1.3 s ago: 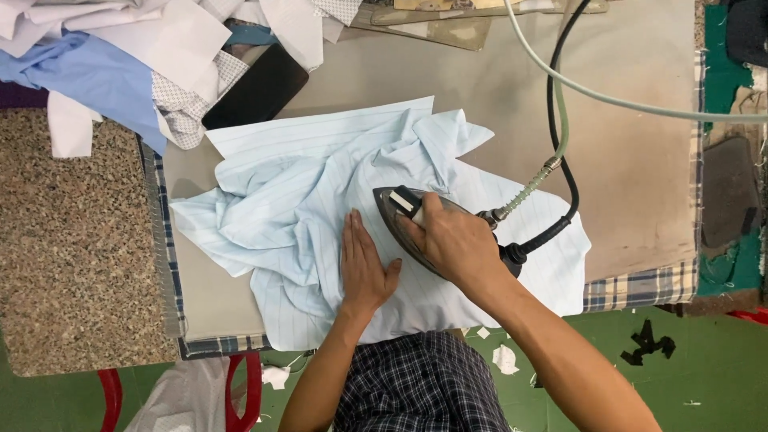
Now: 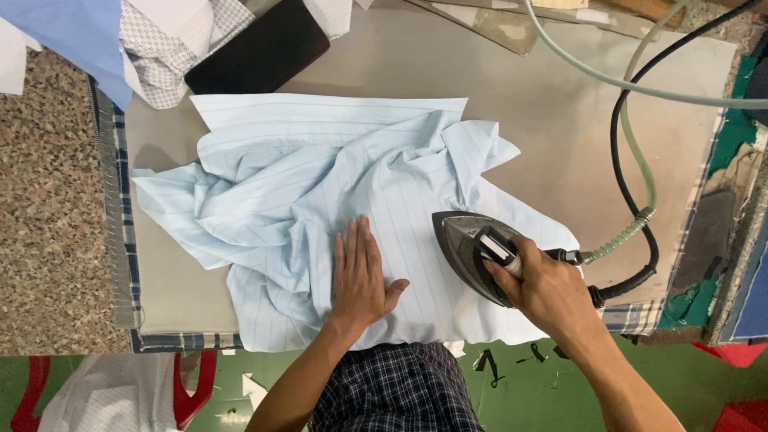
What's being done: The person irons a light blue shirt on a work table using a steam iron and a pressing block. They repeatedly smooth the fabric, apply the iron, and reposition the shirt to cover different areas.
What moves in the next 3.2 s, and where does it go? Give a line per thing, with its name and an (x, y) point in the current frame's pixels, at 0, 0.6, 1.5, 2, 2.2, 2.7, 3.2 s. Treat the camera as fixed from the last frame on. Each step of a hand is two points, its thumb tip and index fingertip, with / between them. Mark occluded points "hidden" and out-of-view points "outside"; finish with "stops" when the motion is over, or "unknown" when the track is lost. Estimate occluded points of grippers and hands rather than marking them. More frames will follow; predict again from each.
black steam iron: (494, 258) (491, 259) (592, 293) (661, 253) (669, 257) (674, 235) (709, 255)
dark wooden pressing block: (259, 53) (283, 43) (395, 330) (538, 248) (611, 176) (697, 160) (697, 160)
light blue striped shirt: (354, 222) (359, 227) (359, 227) (359, 227) (359, 227) (359, 227) (397, 230)
left hand: (412, 284)/(370, 228) (324, 65)/outside (395, 342)/(375, 313) (538, 254)/(552, 229) (613, 189)/(627, 158) (516, 116)/(520, 101) (358, 101)/(351, 103)
right hand: (497, 270)/(513, 249) (488, 265)/(509, 240) (593, 285)/(603, 263) (676, 230)/(683, 229) (680, 235)/(683, 237) (699, 213)/(702, 208) (635, 285)/(680, 266)

